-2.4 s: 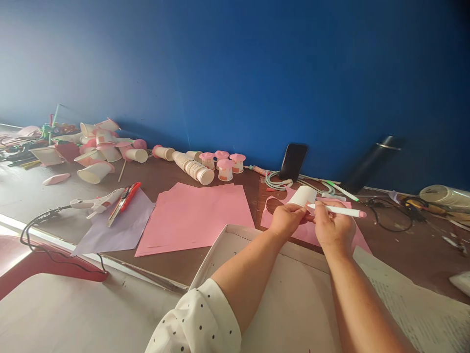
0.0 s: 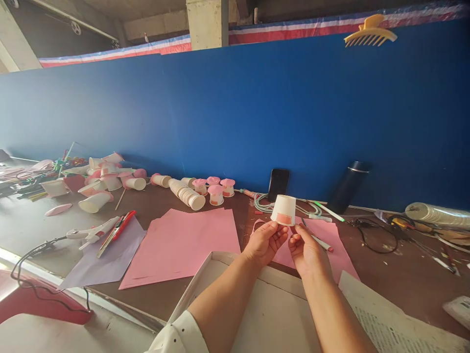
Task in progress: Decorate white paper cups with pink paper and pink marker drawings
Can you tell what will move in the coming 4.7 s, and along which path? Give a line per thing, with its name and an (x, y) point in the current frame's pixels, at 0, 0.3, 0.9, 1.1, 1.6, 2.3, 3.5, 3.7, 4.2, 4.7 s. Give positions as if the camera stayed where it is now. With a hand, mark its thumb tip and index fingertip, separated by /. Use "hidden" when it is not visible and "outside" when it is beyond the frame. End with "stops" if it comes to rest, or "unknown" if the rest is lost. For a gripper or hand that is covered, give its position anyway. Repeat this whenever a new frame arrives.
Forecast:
white paper cup with pink coloring: (283, 210) (284, 211) (282, 211) (274, 208) (276, 211) stops
white marker with pink end: (316, 238) (316, 241) (312, 241) (315, 240) (307, 237) (307, 236) (305, 235) (305, 235) stops
right hand: (294, 225)/(300, 225) (292, 226)/(297, 227) (288, 227)/(295, 226) (297, 226)/(300, 225) (290, 224)/(290, 218) (289, 225)/(290, 221) (289, 225)/(289, 222) (289, 225)/(289, 223) stops

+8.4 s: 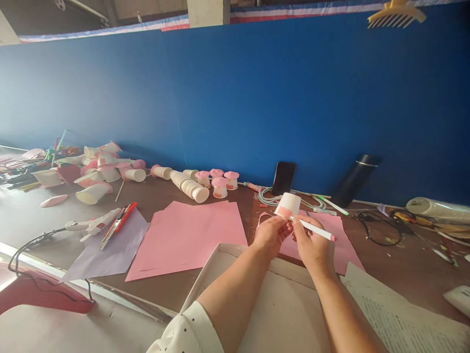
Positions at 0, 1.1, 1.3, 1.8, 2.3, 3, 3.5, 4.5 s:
left hand: (288, 216)/(289, 217) (289, 216)/(290, 217) (289, 216)/(290, 216) (287, 217)/(289, 217) (286, 217)/(287, 218) (292, 218)/(293, 219) (296, 219)/(297, 221) (297, 219)/(298, 222)
right hand: (295, 218)/(295, 219) (297, 218)/(297, 218) (297, 218)/(297, 217) (301, 217)/(302, 213) stops

